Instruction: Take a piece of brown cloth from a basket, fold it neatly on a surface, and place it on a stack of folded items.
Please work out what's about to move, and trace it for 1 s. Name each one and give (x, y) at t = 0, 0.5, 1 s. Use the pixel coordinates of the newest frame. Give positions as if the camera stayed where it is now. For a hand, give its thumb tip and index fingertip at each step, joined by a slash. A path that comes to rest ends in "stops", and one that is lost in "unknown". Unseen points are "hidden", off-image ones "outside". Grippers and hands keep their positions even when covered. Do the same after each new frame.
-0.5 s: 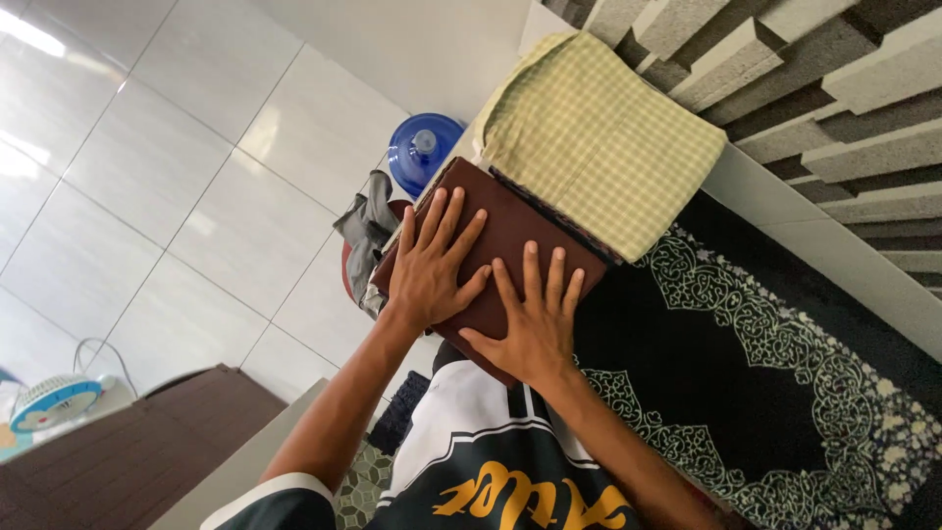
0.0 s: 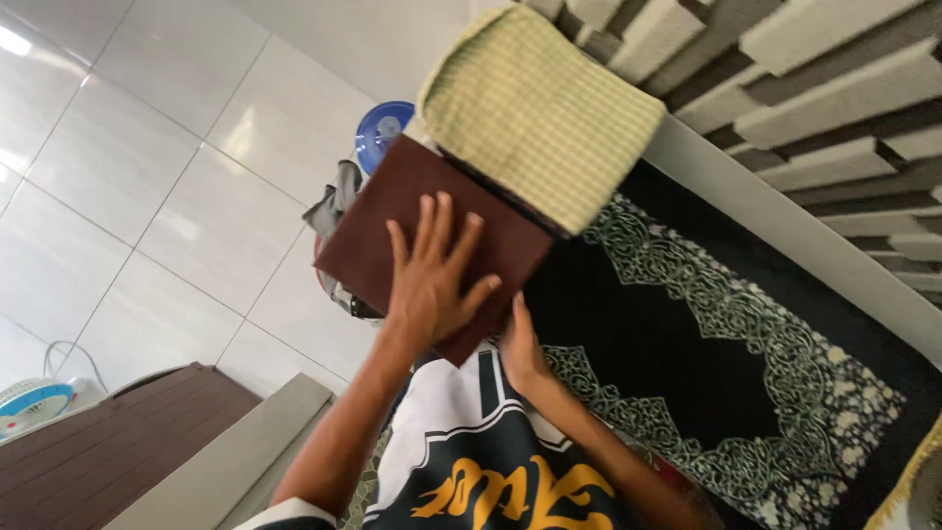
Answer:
left hand: (498, 281)/(478, 219) (502, 270)/(506, 230) (560, 282)/(563, 233)
right hand: (526, 303)/(524, 288) (526, 303)/(499, 292) (552, 289)/(547, 272)

